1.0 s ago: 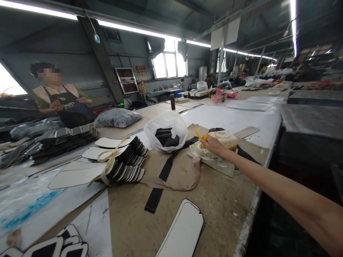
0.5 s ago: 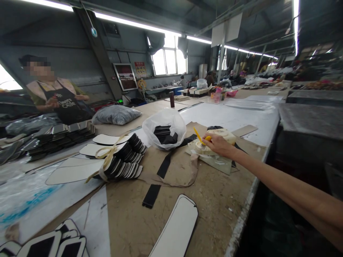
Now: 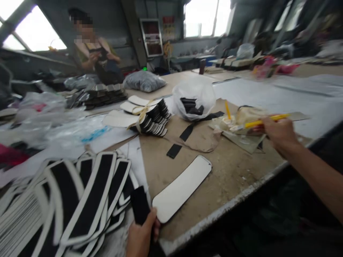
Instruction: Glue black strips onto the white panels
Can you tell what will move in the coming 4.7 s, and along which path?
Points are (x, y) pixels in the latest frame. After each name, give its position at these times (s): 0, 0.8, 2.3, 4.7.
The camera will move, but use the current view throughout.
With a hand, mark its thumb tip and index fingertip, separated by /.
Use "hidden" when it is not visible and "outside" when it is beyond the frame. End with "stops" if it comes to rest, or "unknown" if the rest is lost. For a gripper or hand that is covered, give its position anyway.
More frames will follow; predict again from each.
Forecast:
yellow glue brush: (263, 121) (187, 188) (195, 201) (229, 201)
bunch of black strips: hidden (142, 222) (142, 219) outside
white panel: (182, 188) (192, 181) (188, 185) (174, 197)
right hand: (257, 118)/(255, 122) (184, 182)/(187, 185) (195, 203)/(188, 200) (214, 178)/(215, 184)

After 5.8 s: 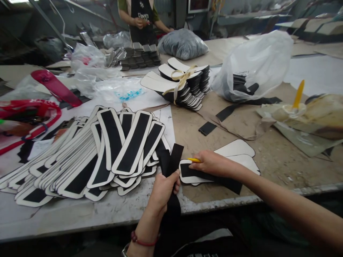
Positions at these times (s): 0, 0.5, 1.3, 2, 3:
yellow glue brush: (197, 161) (196, 161) (203, 165) (265, 160) (265, 154)
bunch of black strips: (170, 168) (170, 166) (175, 166) stops
black strip: (211, 177) (212, 176) (208, 177) (207, 167) (209, 168)
left hand: (182, 169)/(178, 180) (182, 171)/(178, 177) (187, 169)/(180, 179) (190, 169)/(184, 183) (191, 169)/(184, 184)
right hand: (191, 167)/(197, 171) (192, 167)/(198, 171) (204, 173)/(206, 171) (240, 157)/(244, 157) (254, 150)/(256, 157)

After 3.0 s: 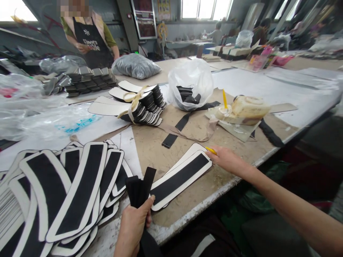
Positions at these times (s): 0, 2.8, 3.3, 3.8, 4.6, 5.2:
yellow glue brush: (214, 152) hidden hidden (207, 166) (199, 161) (196, 182)
bunch of black strips: (139, 194) hidden (111, 225) (138, 202) (138, 202) (136, 204)
white panel: (180, 179) (51, 195) stops
white panel: (182, 162) (182, 162) (182, 162) (174, 181) (170, 181) (171, 182)
black strip: (180, 179) (52, 195) stops

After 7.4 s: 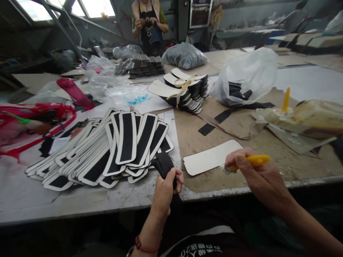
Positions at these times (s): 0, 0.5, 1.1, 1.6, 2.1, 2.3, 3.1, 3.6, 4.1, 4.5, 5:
yellow glue brush: (248, 163) (226, 189) (239, 155) (200, 152) (197, 153) (196, 153) (248, 146) (246, 146) (245, 147) (246, 147) (253, 146)
bunch of black strips: (166, 171) (189, 192) (172, 170) (175, 160) (175, 159) (175, 157) stops
white panel: (212, 158) (212, 158) (212, 158) (213, 154) (213, 154) (214, 154) (207, 158) stops
black strip: hidden (204, 177) (228, 169) (213, 170) (212, 171) (211, 171) (203, 162) (201, 164) (204, 164) stops
left hand: (176, 167)/(182, 174) (208, 195)/(212, 203) (189, 169)/(185, 173) (187, 165)/(185, 172) (187, 165)/(184, 171) (188, 160)/(184, 171) stops
right hand: (234, 156)/(226, 163) (211, 171)/(215, 175) (225, 160)/(238, 166) (196, 158)/(203, 161) (195, 158)/(198, 161) (194, 158)/(198, 160) (228, 145)/(233, 147) (225, 146)/(230, 147) (225, 147)/(230, 148) (226, 146)/(232, 147) (234, 139)/(241, 148)

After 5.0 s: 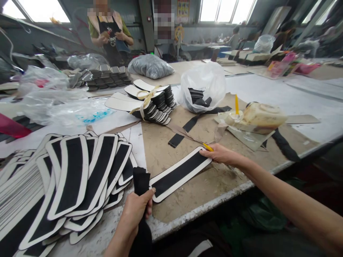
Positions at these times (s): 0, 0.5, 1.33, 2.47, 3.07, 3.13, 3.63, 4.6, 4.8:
yellow glue brush: (217, 155) (223, 170) (196, 174) hidden hidden hidden (179, 121) (130, 102) (128, 101)
bunch of black strips: (141, 186) (122, 205) (84, 231) hidden hidden hidden (111, 160) (139, 126) (140, 126)
white panel: (181, 174) (180, 174) (173, 171) (69, 166) stops
black strip: (181, 174) (181, 172) (175, 169) (69, 166) stops
left hand: (155, 186)/(150, 205) (140, 198)/(134, 210) (106, 217)/(108, 216) unknown
right hand: (200, 151)/(208, 158) (205, 158)/(212, 163) (180, 161)/(191, 167) unknown

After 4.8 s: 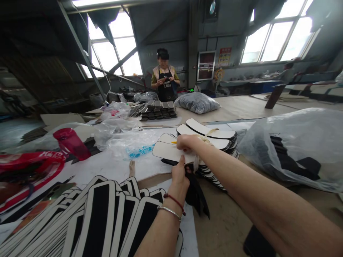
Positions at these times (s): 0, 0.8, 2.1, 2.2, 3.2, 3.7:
yellow glue brush: (182, 145) (174, 140) hidden hidden outside outside
bunch of black strips: (193, 186) (192, 197) hidden hidden hidden hidden
small stack of white panels: (173, 152) (166, 157) hidden hidden hidden hidden
left hand: (185, 154)/(184, 160) (177, 159)/(176, 164) unknown

